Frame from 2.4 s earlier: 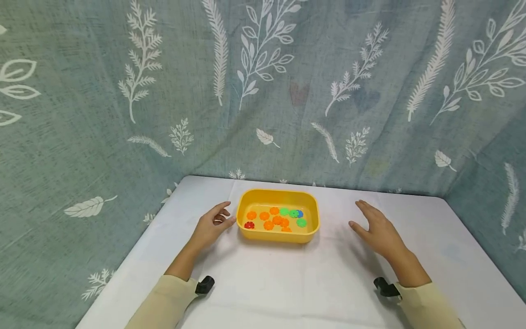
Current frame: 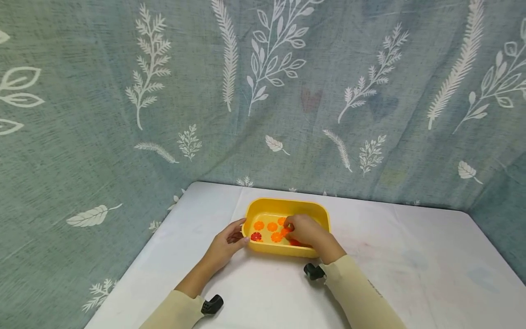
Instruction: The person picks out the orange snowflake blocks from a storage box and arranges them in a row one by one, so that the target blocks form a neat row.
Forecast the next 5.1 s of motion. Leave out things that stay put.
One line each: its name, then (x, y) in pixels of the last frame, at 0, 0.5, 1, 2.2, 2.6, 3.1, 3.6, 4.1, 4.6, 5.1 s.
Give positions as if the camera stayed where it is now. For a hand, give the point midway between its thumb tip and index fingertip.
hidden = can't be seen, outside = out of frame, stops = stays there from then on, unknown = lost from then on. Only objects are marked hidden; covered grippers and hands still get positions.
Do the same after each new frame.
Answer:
orange snowflake block: (285, 231) (284, 232) (285, 233) (303, 221) (314, 222) (328, 224) (335, 225) (338, 229) (340, 233) (342, 234)
right hand: (274, 232) (274, 232) (274, 230) (293, 220) (304, 220) (317, 222) (326, 222) (329, 227) (332, 230) (333, 232)

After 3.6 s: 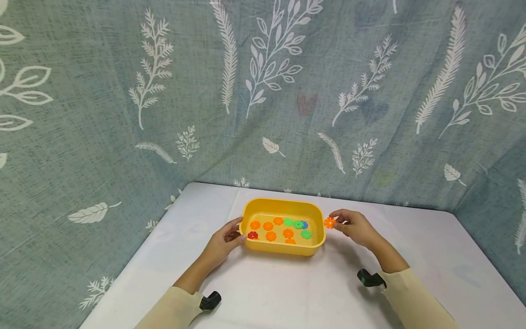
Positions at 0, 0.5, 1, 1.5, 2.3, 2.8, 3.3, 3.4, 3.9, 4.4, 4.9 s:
orange snowflake block: (330, 223) (333, 227) (334, 231) stops
right hand: (321, 221) (323, 226) (326, 229) (327, 231) (327, 232) (324, 226) (315, 214) (313, 212) (293, 213) (278, 217) (273, 221)

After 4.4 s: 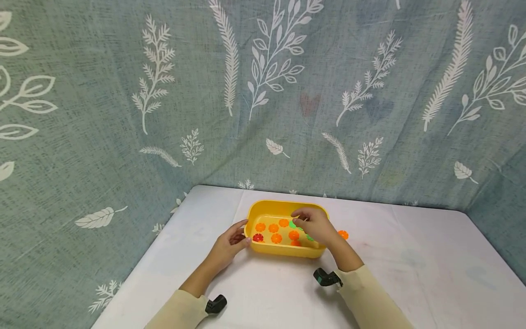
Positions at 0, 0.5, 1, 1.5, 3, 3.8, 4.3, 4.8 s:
orange snowflake block: (294, 235) (294, 235) (293, 236) (293, 237) (296, 220) (306, 219) (320, 220) (337, 221)
right hand: (282, 218) (277, 223) (278, 232) (281, 236) (283, 219) (293, 221) (307, 221) (323, 221)

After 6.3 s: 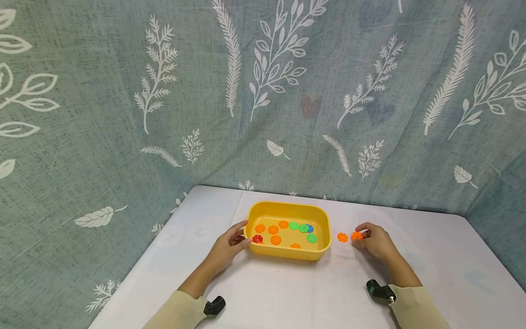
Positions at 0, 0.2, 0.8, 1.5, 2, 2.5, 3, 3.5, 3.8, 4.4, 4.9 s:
orange snowflake block: (296, 246) (296, 246) (296, 246) (296, 246) (296, 246) (296, 246) (296, 246) (296, 246) (296, 246) (295, 244) (294, 234)
right hand: (344, 237) (344, 237) (344, 238) (344, 238) (343, 235) (326, 225) (294, 227) (285, 240) (286, 242) (288, 243) (284, 231)

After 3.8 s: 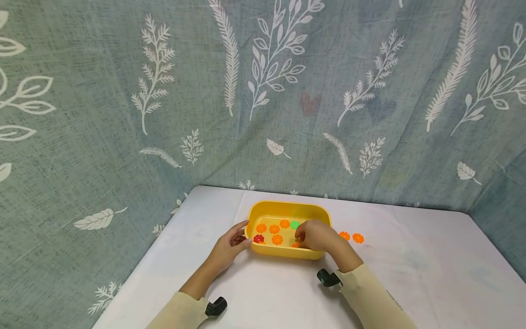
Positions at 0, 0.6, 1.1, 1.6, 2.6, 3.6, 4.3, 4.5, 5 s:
orange snowflake block: (297, 245) (296, 244) (296, 234) (299, 223) (321, 223) (348, 228) (364, 230) (367, 232) (372, 237)
right hand: (287, 242) (289, 243) (284, 231) (288, 222) (310, 223) (336, 226) (353, 229) (356, 231) (361, 235)

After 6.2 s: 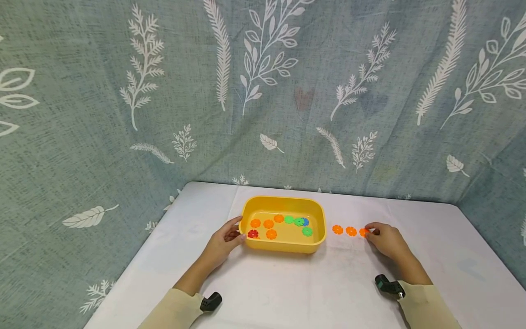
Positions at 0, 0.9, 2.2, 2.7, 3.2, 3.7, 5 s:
orange snowflake block: (271, 234) (271, 234) (271, 234) (271, 234) (273, 233) (276, 232) (310, 213)
right hand: (355, 232) (339, 220) (273, 238) (264, 233) (262, 233) (265, 230) (301, 212)

